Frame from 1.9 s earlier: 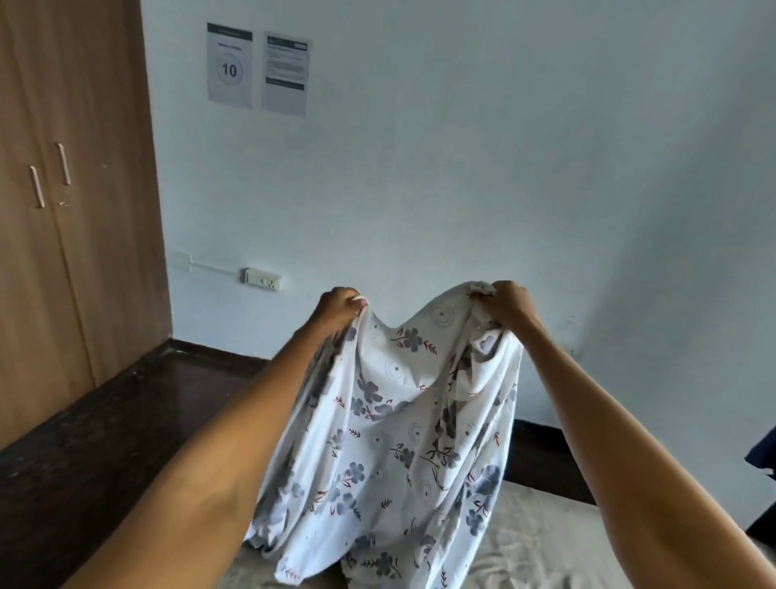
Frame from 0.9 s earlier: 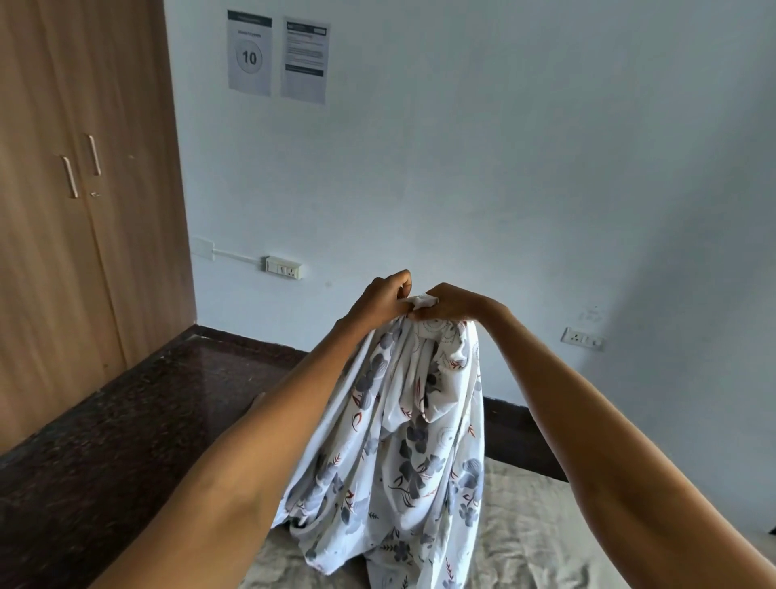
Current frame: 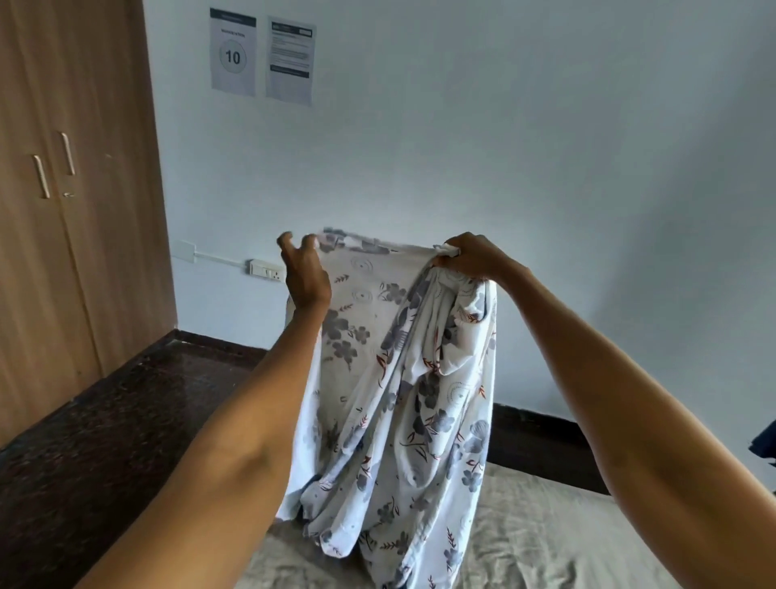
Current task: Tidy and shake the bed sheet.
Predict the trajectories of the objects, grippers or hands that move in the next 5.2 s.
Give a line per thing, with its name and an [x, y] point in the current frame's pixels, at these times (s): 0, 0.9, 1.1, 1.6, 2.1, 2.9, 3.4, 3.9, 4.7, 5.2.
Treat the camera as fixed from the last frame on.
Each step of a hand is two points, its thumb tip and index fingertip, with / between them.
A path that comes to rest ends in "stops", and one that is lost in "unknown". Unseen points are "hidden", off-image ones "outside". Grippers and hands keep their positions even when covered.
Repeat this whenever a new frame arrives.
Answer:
white floral bed sheet: [394, 401] [407, 420] [404, 419] [398, 418] [398, 431] [406, 434] [394, 425] [398, 427] [399, 432] [376, 405]
left hand: [320, 267]/[323, 253] [369, 346]/[365, 363] [373, 357]/[378, 360] [364, 341]/[346, 322] [383, 346]/[379, 358] [360, 351]/[356, 351] [320, 313]/[321, 322] [382, 387]/[380, 392] [318, 395]/[309, 401] [275, 289]/[267, 287]
right hand: [438, 262]/[451, 267] [424, 261]/[440, 265] [425, 260]/[438, 265] [427, 262]/[440, 267] [420, 267]/[435, 271] [430, 266]/[446, 273] [435, 262]/[441, 266] [423, 249]/[426, 252] [455, 249]/[462, 258] [460, 243]/[461, 249]

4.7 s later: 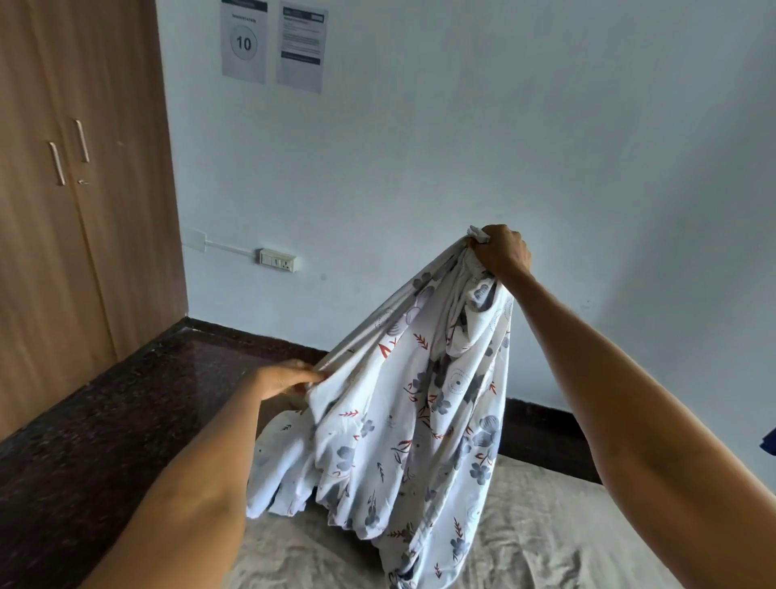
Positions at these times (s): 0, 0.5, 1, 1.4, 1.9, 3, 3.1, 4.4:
white floral bed sheet: [412, 419] [389, 392] [412, 413] [418, 413] [424, 410] [431, 415] stops
left hand: [333, 382]/[323, 387] [291, 277]/[283, 275] [307, 349]/[307, 341] [394, 345]/[398, 344] [360, 351]/[365, 344] [396, 370]/[398, 370] [395, 372]/[401, 368] [348, 390]/[342, 392]
right hand: [471, 239]/[477, 248] [476, 233]/[477, 239] [465, 247]/[467, 251] [465, 245]/[463, 242] [482, 238]/[476, 227] [490, 228]/[483, 224] [489, 229]/[482, 225] [523, 242]/[522, 242]

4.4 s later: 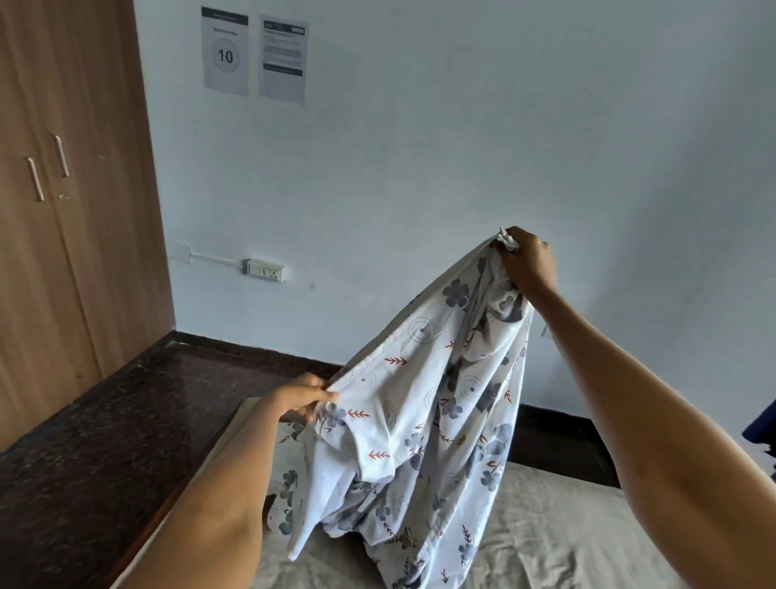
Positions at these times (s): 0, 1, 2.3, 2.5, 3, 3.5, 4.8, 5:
white floral bed sheet: [418, 419] [375, 444] [300, 450] [294, 437] [271, 429] [296, 425] [352, 407] [344, 404]
left hand: [336, 399]/[330, 401] [370, 316]/[354, 327] [292, 320]/[260, 325] [289, 313]/[281, 323] [254, 254]/[267, 265] [288, 267]/[285, 283] [253, 320]/[256, 321] [232, 287]/[236, 285]
right hand: [503, 246]/[502, 246] [374, 306]/[385, 313] [301, 287]/[300, 288] [299, 259]/[302, 262] [316, 258]/[321, 260] [345, 250]/[352, 253] [415, 242]/[417, 242] [422, 246]/[424, 245]

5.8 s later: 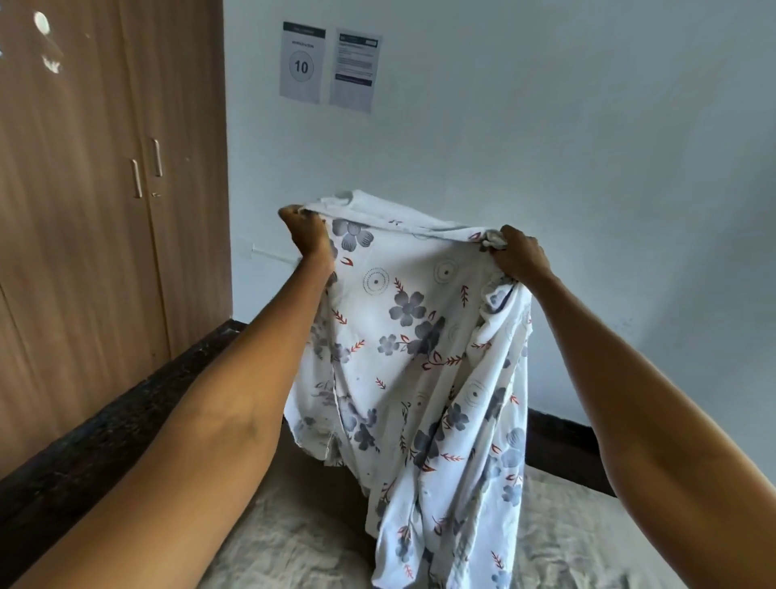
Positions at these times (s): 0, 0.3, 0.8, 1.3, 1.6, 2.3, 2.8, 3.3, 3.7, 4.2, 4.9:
white floral bed sheet: [418, 383] [424, 410] [479, 374] [492, 357] [483, 320] [461, 383] [432, 454] [446, 438] [452, 441] [438, 448] [469, 467]
left hand: [309, 216]/[308, 207] [324, 266]/[314, 267] [413, 248]/[400, 257] [426, 201]/[435, 193] [477, 106]/[489, 96] [403, 287]/[388, 289] [390, 323]/[385, 295] [448, 275]/[444, 283] [400, 261]/[400, 271] [381, 238]/[379, 244] [490, 277]/[495, 281]
right hand: [497, 252]/[502, 248] [488, 286]/[493, 282] [560, 185]/[559, 166] [579, 208]/[577, 188] [608, 178]/[612, 157] [508, 204]/[507, 186] [451, 293]/[462, 304] [501, 267]/[517, 278] [521, 318]/[538, 334] [540, 385]/[549, 391] [496, 284]/[502, 291]

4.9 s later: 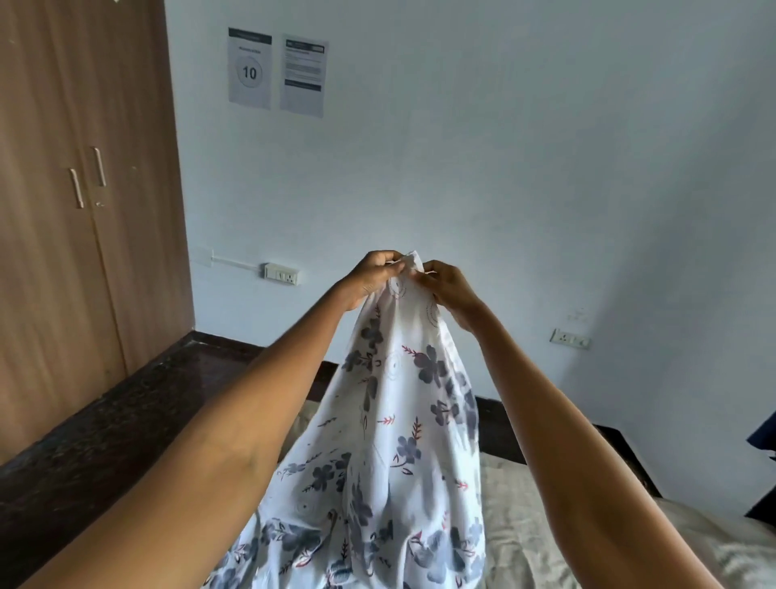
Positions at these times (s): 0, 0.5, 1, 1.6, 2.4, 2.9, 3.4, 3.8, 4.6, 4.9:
white floral bed sheet: [388, 449] [357, 442] [326, 433] [320, 424] [340, 456] [346, 437] [334, 428] [327, 427] [324, 438] [322, 437]
left hand: [405, 267]/[411, 271] [383, 210]/[362, 225] [334, 206]/[329, 217] [335, 190]/[317, 199] [379, 312]/[380, 297] [396, 234]/[385, 237] [386, 230]/[380, 234] [356, 220]/[353, 224] [339, 238]/[332, 241] [334, 236]/[329, 234]
right hand: [409, 274]/[415, 280] [399, 328]/[411, 327] [375, 346]/[366, 341] [364, 376]/[369, 385] [389, 291]/[389, 308] [408, 345]/[413, 340] [404, 257]/[371, 271] [385, 368]/[378, 379] [411, 370]/[416, 379] [419, 373]/[420, 375]

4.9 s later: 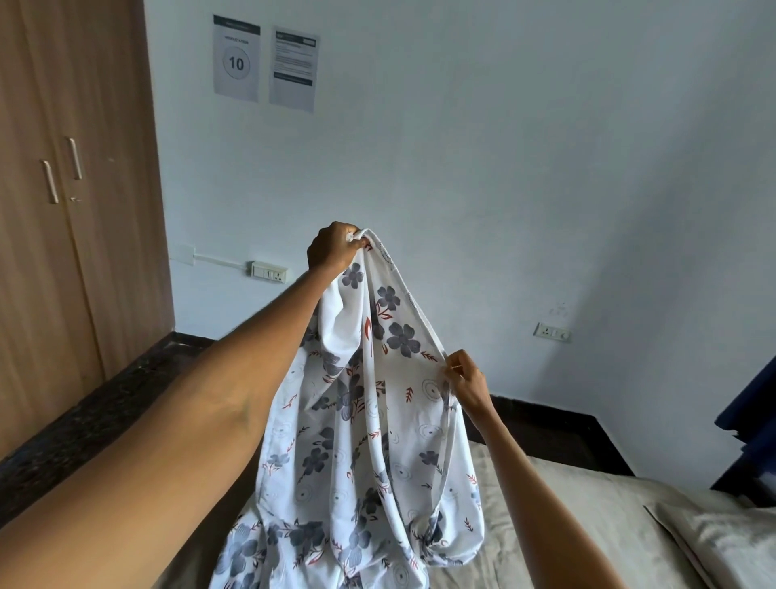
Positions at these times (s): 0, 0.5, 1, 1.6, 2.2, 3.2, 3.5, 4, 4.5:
white floral bed sheet: [361, 437] [364, 443] [362, 443] [373, 456] [373, 449] [362, 445] [356, 447] [357, 450] [347, 454]
left hand: [367, 240]/[359, 237] [367, 247]/[359, 247] [364, 262]/[354, 260] [426, 271]/[412, 276] [418, 257]/[409, 268] [416, 251]/[406, 259] [397, 251]/[384, 265] [352, 260]/[345, 268] [351, 257]/[345, 268]
right hand: [449, 372]/[453, 374] [442, 353]/[440, 358] [454, 347]/[447, 346] [422, 318]/[434, 314] [445, 345]/[445, 349] [400, 346]/[418, 354] [410, 393]/[419, 397] [432, 380]/[440, 402] [410, 393]/[401, 401]

